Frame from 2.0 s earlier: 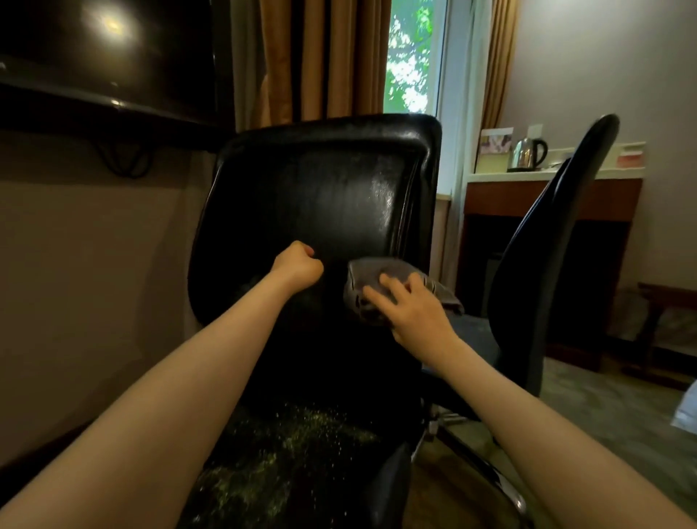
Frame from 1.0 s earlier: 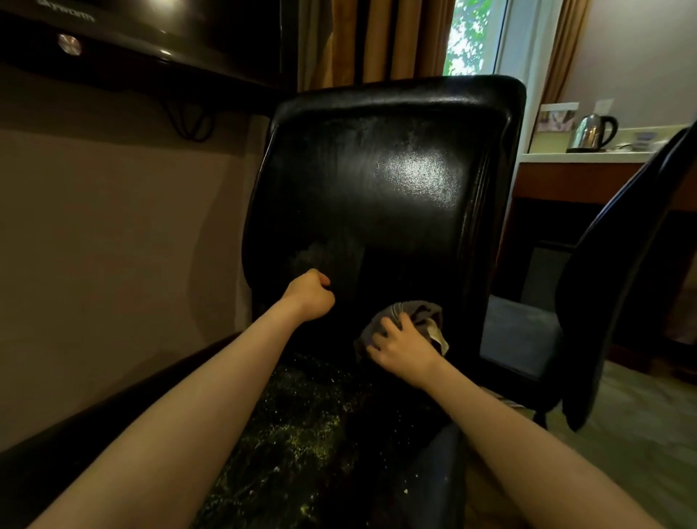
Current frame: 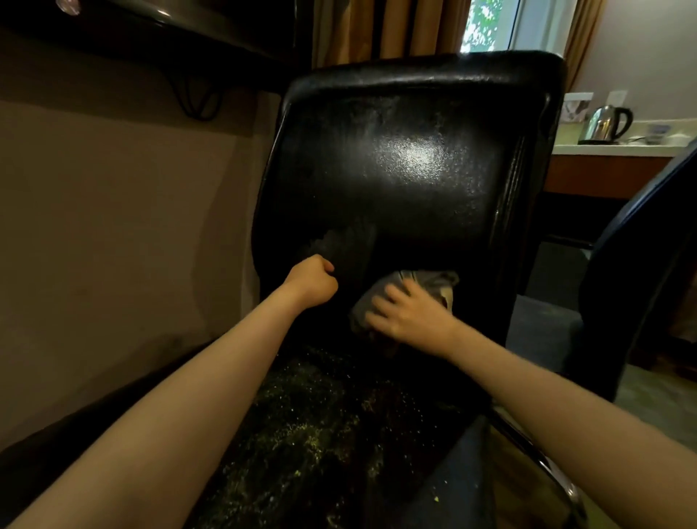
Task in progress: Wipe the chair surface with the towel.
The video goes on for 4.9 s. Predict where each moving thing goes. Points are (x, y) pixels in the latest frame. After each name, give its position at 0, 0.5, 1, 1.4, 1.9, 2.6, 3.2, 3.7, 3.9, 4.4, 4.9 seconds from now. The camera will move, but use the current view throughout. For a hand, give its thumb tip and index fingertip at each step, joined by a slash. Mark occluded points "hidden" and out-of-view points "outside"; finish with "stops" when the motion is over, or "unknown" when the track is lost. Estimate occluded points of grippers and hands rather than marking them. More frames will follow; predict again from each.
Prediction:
gray towel with white tag: (405, 299) (371, 265) (342, 180) (332, 209) (330, 313) (295, 295) (283, 302) (282, 315) (309, 332) (374, 355) (409, 365)
left hand: (327, 281)/(330, 269) (305, 268)/(305, 253) (284, 244)/(280, 226) (256, 241)/(257, 225) (232, 253)/(241, 245) (216, 301)/(222, 301) (227, 348)/(226, 339) (227, 350)/(229, 344) (224, 351)/(227, 344) (215, 347)/(228, 320) (280, 338)/(302, 325)
right hand: (388, 315)/(384, 313) (364, 286)/(366, 288) (322, 186)/(322, 187) (321, 223)/(313, 208) (330, 317)/(328, 316) (282, 316)/(277, 308) (261, 305)/(261, 299) (290, 326)/(284, 302) (310, 322)/(313, 314) (386, 343)/(382, 328) (424, 359)/(416, 334)

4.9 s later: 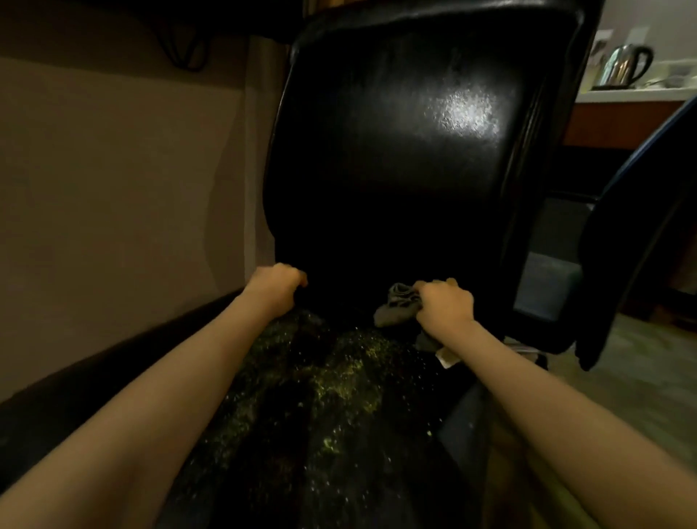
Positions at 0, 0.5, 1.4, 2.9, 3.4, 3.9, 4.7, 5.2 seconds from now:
gray towel with white tag: (409, 312) (423, 336) (454, 350) (433, 419) (435, 344) (434, 373) (377, 470) (385, 468)
black leather swivel chair: (376, 305) (376, 305) (376, 305) (376, 305) (376, 305) (376, 305) (383, 351) (394, 388)
left hand: (284, 290)/(305, 278) (292, 356)/(327, 334) outside (405, 394)/(431, 344) (424, 349)/(417, 337) (415, 386)/(420, 370) (330, 436)/(345, 404) (349, 478)/(365, 436)
right hand: (423, 305)/(416, 283) (440, 356)/(428, 315) (472, 360)/(465, 328) (442, 420)/(410, 391) (446, 361)/(432, 325) (453, 391)/(427, 355) (360, 427)/(362, 412) (373, 464)/(391, 435)

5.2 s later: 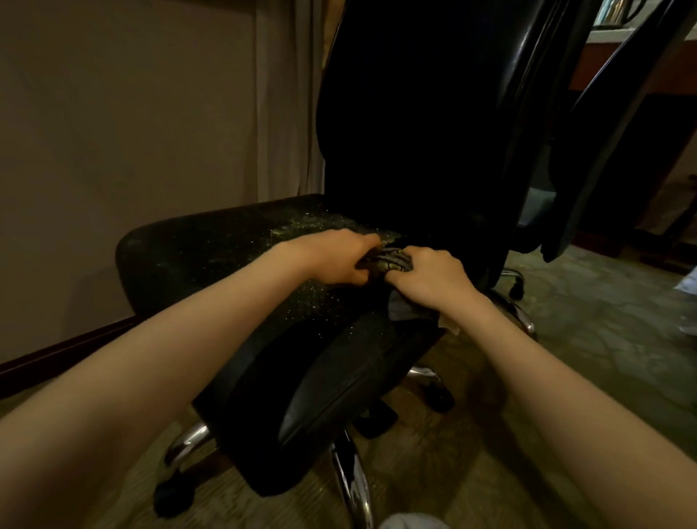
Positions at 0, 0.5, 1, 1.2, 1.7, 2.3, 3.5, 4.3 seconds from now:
gray towel with white tag: (392, 273) (332, 252) (329, 277) (320, 258) (335, 275) (342, 296) (346, 323) (303, 261)
left hand: (369, 274)/(378, 255) (308, 261)/(320, 228) (326, 301)/(321, 268) (318, 276)/(309, 247) (340, 296)/(329, 263) (338, 316)/(329, 279) (350, 330)/(334, 301) (303, 280)/(295, 246)
right hand: (385, 268)/(395, 259) (327, 254)/(321, 235) (349, 284)/(318, 258) (344, 260)/(308, 234) (354, 281)/(327, 249) (360, 301)/(330, 269) (339, 324)/(318, 297) (322, 266)/(290, 237)

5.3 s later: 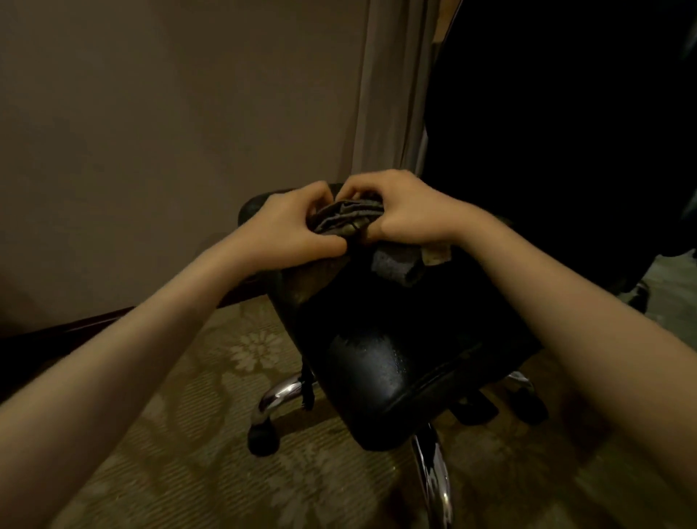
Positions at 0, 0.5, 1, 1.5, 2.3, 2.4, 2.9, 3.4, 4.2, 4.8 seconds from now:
gray towel with white tag: (351, 229) (307, 230) (322, 238) (303, 216) (296, 236) (298, 215) (317, 232) (322, 189) (381, 236) (449, 243)
black leather swivel chair: (495, 218) (483, 219) (464, 208) (473, 213) (462, 208) (465, 209) (464, 207) (481, 211) (489, 220) (460, 207)
left hand: (350, 246)/(334, 220) (310, 242)/(296, 218) (304, 231)/(295, 213) (292, 216)/(286, 199) (283, 232)/(281, 201) (278, 214)/(269, 185) (256, 233)/(251, 228) (282, 258)/(296, 222) (333, 260)/(334, 265) (407, 266)/(414, 282)
right hand: (355, 239)/(335, 211) (320, 234)/(302, 216) (322, 234)/(304, 217) (312, 215)/(297, 199) (295, 257)/(282, 229) (300, 226)/(291, 203) (315, 238)/(313, 221) (319, 188)/(323, 169) (378, 255)/(375, 236) (445, 263)/(436, 242)

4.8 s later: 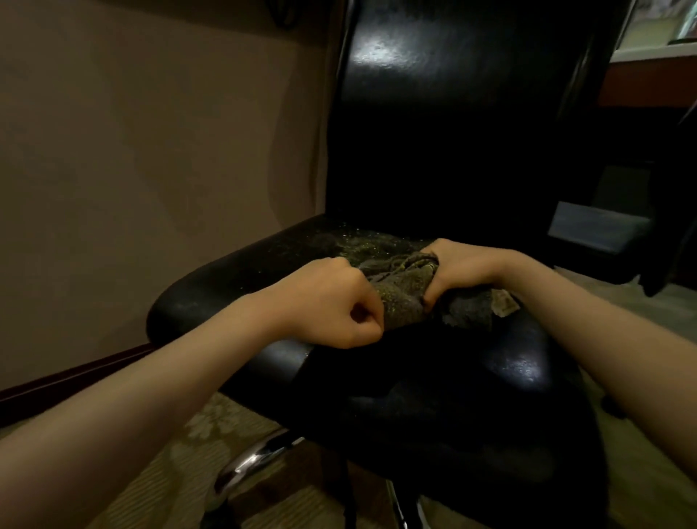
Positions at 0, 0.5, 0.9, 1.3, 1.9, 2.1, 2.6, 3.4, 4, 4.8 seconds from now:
gray towel with white tag: (419, 289) (488, 284) (393, 248) (492, 294) (398, 251) (436, 231) (384, 278) (435, 240) (500, 350) (453, 318)
left hand: (377, 323)/(386, 339) (421, 354)/(412, 335) (426, 344)/(404, 322) (390, 291)/(371, 289) (356, 271)/(349, 275) (372, 245)/(365, 258) (373, 247)/(367, 258) (451, 272)/(416, 202) (498, 398)/(481, 337) (454, 343)/(452, 318)
right hand: (417, 311)/(406, 288) (488, 275)/(511, 286) (390, 249)/(399, 256) (492, 277)/(510, 289) (395, 233)/(414, 228) (442, 244)/(433, 225) (399, 261)/(376, 259) (427, 241)/(409, 226) (560, 382)/(488, 351) (483, 328)/(448, 326)

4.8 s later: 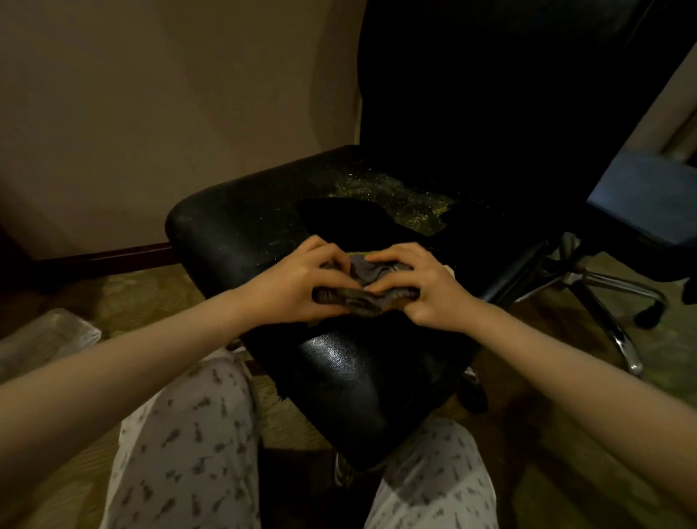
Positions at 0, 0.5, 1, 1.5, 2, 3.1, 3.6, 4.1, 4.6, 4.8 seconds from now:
gray towel with white tag: (366, 284) (365, 227) (368, 247) (439, 293) (414, 204) (443, 191) (489, 198) (409, 165) (465, 187) (461, 194)
left hand: (352, 305)/(363, 284) (352, 244)/(361, 221) (355, 268)/(363, 248) (422, 313)/(430, 291) (400, 212)/(410, 197) (442, 176)/(446, 162) (433, 237)/(423, 233) (434, 238)/(425, 236) (433, 237)/(424, 238) (407, 224)/(405, 224)
right hand: (393, 298)/(366, 289) (393, 237)/(370, 229) (392, 264)/(371, 257) (458, 305)/(440, 301) (436, 206)/(418, 200) (451, 195)/(451, 175) (493, 209)/(508, 182) (415, 166)/(422, 161) (477, 181)/(485, 181) (467, 189)/(476, 191)

